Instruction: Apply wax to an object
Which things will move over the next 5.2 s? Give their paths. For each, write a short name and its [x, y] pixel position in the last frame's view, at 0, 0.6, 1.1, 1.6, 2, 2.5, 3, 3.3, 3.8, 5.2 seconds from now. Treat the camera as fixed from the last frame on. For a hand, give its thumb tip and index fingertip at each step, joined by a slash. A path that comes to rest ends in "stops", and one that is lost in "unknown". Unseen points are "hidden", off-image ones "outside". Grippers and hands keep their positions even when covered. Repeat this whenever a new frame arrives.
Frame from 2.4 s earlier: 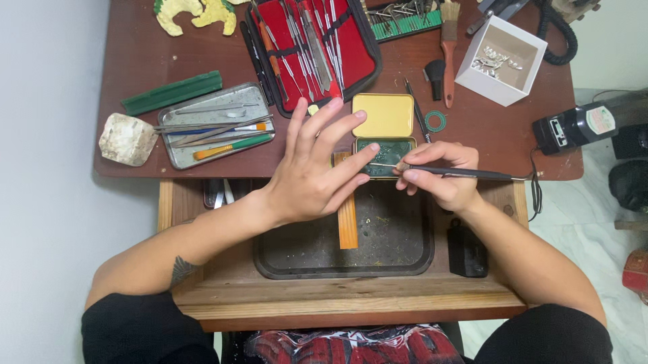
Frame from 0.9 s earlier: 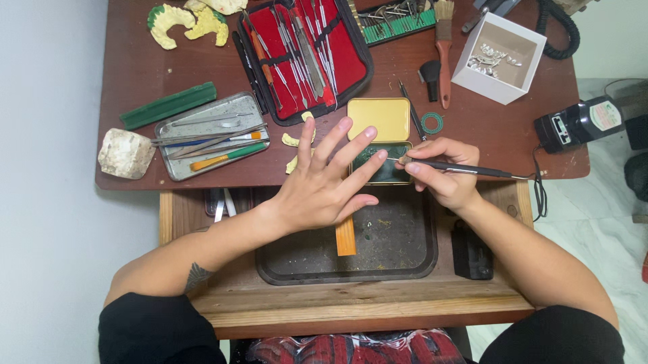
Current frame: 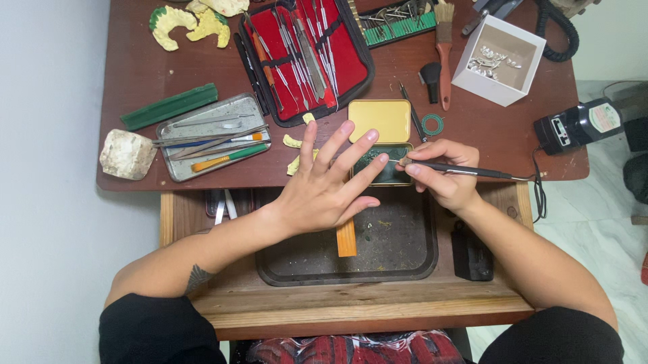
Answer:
black corded wax pen: [452, 168] [451, 166] [453, 164] [451, 197] [435, 183] [423, 186] [423, 185] [425, 184] [405, 173] [412, 186]
left hand: [383, 200]/[386, 158] [381, 201]/[389, 174] [375, 209]/[384, 196] [424, 187]/[434, 186] [413, 177]/[421, 173] [409, 176]/[403, 179] [410, 175]/[409, 176] [418, 182]/[412, 178] [404, 176]/[401, 154] [386, 172]/[372, 165]
right hand: [409, 168]/[412, 159] [413, 164]/[416, 157] [417, 160]/[416, 154] [406, 171]/[399, 177] [400, 189]/[405, 161] [438, 188]/[430, 197] [437, 186]/[436, 202] [440, 179]/[447, 205] [437, 177]/[439, 168] [428, 200]/[431, 183]

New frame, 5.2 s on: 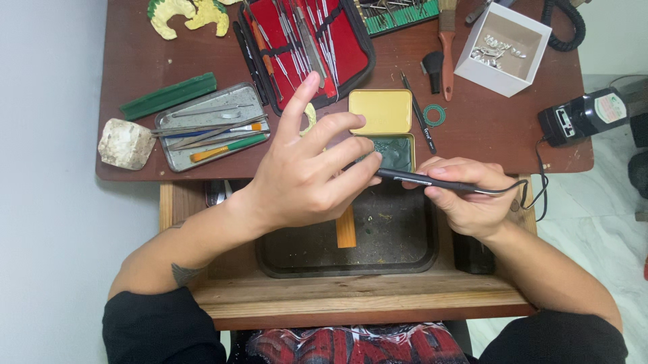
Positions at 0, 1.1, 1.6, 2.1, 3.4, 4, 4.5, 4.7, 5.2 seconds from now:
black corded wax pen: [411, 178] [419, 169] [427, 182] [433, 178] [448, 185] [451, 194] [450, 193] [450, 192] [453, 187]
left hand: [384, 163]/[370, 156] [374, 154]/[359, 155] [390, 168]/[376, 161] [390, 162]/[377, 151] [394, 171]/[368, 176] [391, 169]/[364, 177] [391, 170]/[370, 175] [389, 168]/[366, 177] [385, 173]/[359, 170]
right hand: [428, 193]/[430, 175] [445, 180]/[449, 163] [417, 187]/[421, 175] [423, 183]/[426, 171] [414, 189]/[411, 178] [413, 195]/[415, 177] [416, 193]/[413, 179] [415, 193]/[414, 179] [421, 189]/[420, 175]

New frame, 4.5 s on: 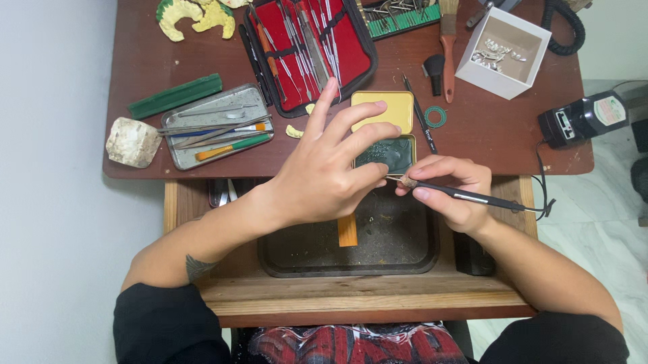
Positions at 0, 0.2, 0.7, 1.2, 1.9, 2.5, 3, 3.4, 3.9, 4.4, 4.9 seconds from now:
black corded wax pen: [451, 192] [450, 191] [454, 186] [456, 184] [462, 161] [462, 162] [463, 158] [462, 163] [471, 156] stops
left hand: [392, 168]/[371, 173] [390, 166]/[368, 175] [386, 171]/[360, 168] [380, 169]/[371, 158] [334, 176]/[330, 170] [346, 220]/[351, 188] [346, 226]/[350, 189] [347, 226]/[351, 188] [379, 259]/[383, 243] [488, 362]/[478, 352] [292, 334]/[359, 352]
right hand: [416, 192]/[414, 178] [415, 192]/[414, 178] [421, 188]/[421, 174] [420, 183]/[423, 171] [415, 152]/[421, 150] [415, 152]/[421, 153] [422, 150]/[425, 149] [416, 154]/[421, 154] [426, 148]/[434, 147] stops

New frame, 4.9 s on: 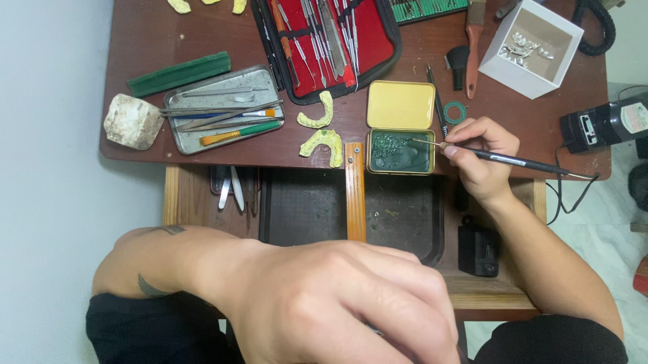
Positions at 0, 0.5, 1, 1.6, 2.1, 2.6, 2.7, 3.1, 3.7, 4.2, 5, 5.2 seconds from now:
black corded wax pen: [490, 156] [486, 156] [483, 154] [475, 178] [441, 217] [437, 217] [437, 217] [436, 217] [512, 213] outside outside [643, 152]
black power adapter with label and slider: [603, 124] [603, 124] [603, 124] [603, 124] [603, 124] [603, 124] [603, 124] [603, 124] [603, 124] [608, 123] [582, 140] [574, 139]
left hand: outside [380, 233]/[381, 230] [351, 181]/[353, 176] [348, 179]/[352, 175] [364, 202]/[370, 189] [364, 200]/[363, 189] [363, 200]/[362, 189] [363, 200]/[362, 191] [360, 188]/[364, 171] [394, 194]/[397, 190] [418, 216]/[424, 216] [475, 220]/[477, 217]
right hand: [447, 145]/[453, 142] [445, 144]/[453, 135] [442, 145]/[451, 137] [430, 169]/[439, 160] [393, 208]/[396, 204] [389, 211]/[392, 207] [390, 210]/[393, 207] [389, 210]/[392, 207] [461, 204]/[465, 182] [601, 132]/outside [575, 152]/outside [561, 152]/[640, 139]

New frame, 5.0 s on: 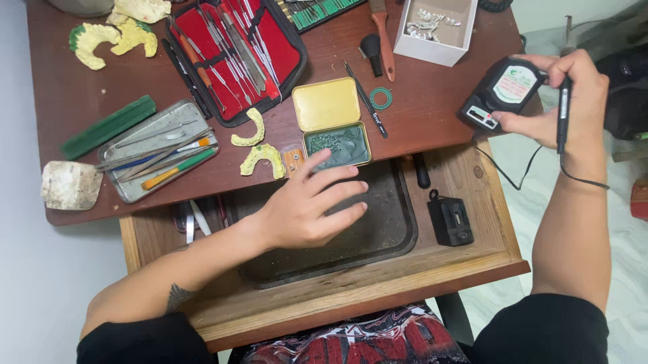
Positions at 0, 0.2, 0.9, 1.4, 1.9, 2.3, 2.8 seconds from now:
black corded wax pen: [565, 95] [552, 94] [551, 94] [547, 94] stops
left hand: [355, 209]/[361, 208] [408, 199]/[410, 196] [440, 146]/[460, 112] [430, 132]/[465, 106] [427, 126]/[467, 108] [421, 127]/[469, 110] [429, 127]/[479, 110]
right hand: [498, 108]/[558, 82] [486, 111]/[545, 83] [486, 111]/[544, 83] [486, 109]/[539, 84] [487, 108]/[537, 86] stops

